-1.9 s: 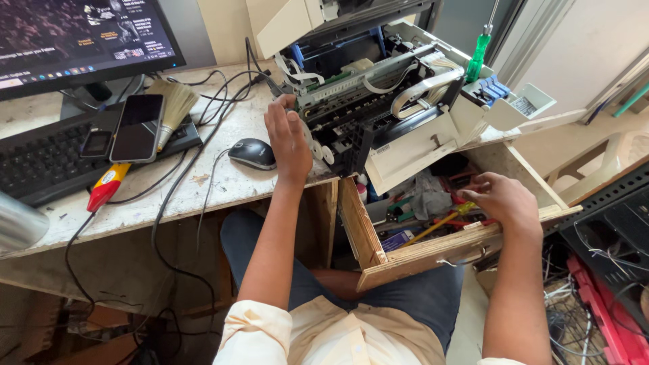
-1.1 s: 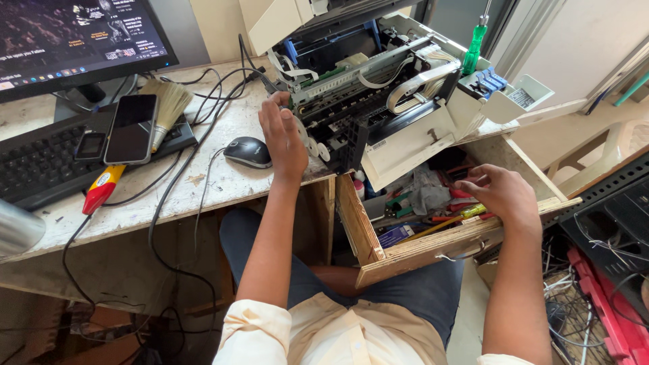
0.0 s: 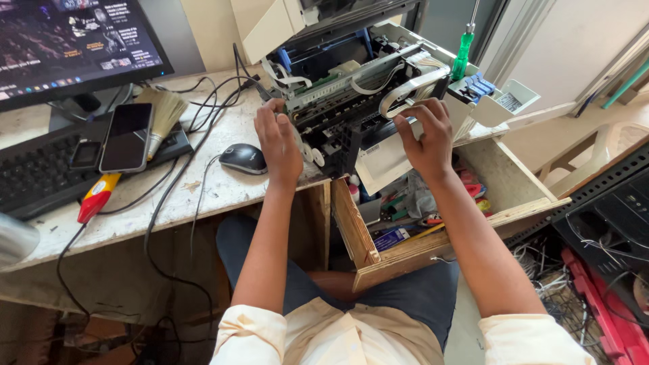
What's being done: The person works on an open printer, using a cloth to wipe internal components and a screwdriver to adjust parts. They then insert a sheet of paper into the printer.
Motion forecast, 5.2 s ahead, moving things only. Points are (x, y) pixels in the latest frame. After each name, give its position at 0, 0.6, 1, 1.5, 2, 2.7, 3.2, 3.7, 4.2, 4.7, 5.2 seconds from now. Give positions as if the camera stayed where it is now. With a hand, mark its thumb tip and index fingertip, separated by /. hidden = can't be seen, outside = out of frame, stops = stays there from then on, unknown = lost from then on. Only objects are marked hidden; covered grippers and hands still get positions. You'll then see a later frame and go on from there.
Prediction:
white printed sheet of paper: hidden hidden hidden outside outside outside outside (496, 110) (381, 39) outside outside
small white and silver tool: (412, 119) (415, 108) (410, 106) (430, 112) (637, 163) hidden hidden hidden hidden (433, 67) (430, 88)
left hand: (282, 116)/(285, 106) (323, 136)/(317, 144) (312, 138)/(307, 145) (286, 136)/(286, 133) (252, 152)/(254, 150) (253, 150)/(251, 150) (312, 126)/(302, 117) (406, 176)/(368, 73) (340, 78)/(335, 89) outside outside
right hand: (398, 117)/(404, 117) (410, 109)/(412, 126) (404, 112)/(404, 115) (418, 115)/(415, 128) outside/(638, 161) outside outside (530, 57)/(508, 51) outside (435, 69)/(439, 75) (424, 101)/(428, 102)

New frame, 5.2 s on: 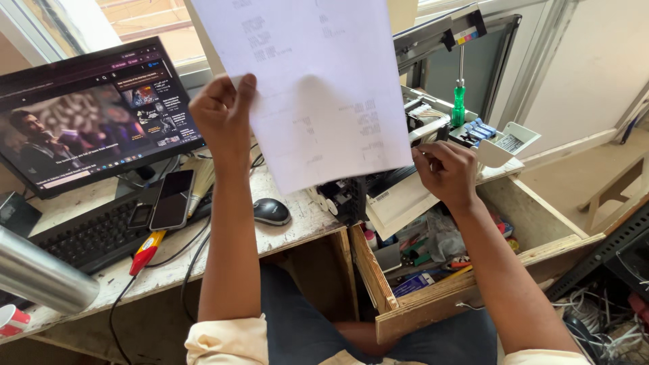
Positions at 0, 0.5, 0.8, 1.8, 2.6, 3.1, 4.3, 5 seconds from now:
white printed sheet of paper: (312, 81) (250, 46) (257, 39) hidden hidden (339, 47) (253, 95) (300, 31)
small white and silver tool: (419, 138) (421, 154) (429, 156) (423, 155) hidden hidden (411, 182) (416, 180)
left hand: (252, 75)/(250, 82) (212, 23)/(223, 39) (224, 46)/(230, 55) unknown
right hand: (415, 149)/(419, 150) (413, 151)/(418, 152) (416, 150)/(418, 150) (414, 154)/(417, 152) (408, 155)/(409, 155) (403, 165)/(402, 163) (391, 176)/(395, 174) (394, 177)/(397, 174)

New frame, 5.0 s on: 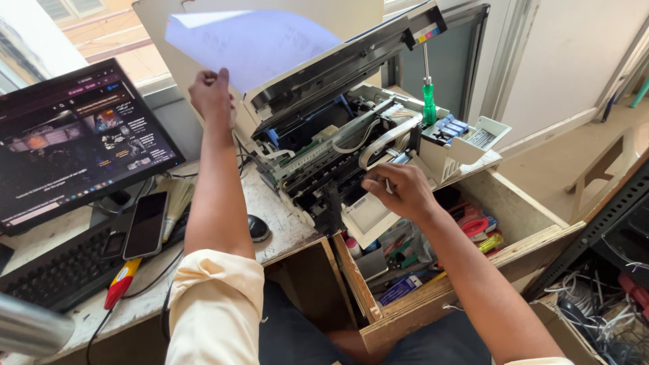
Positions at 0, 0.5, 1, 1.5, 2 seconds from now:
white printed sheet of paper: (256, 43) (247, 48) (253, 50) (256, 54) (246, 66)
left hand: (224, 66)/(221, 75) (239, 91)/(232, 93) (237, 92)/(234, 93) (232, 86)/(234, 81) (216, 96)/(221, 94)

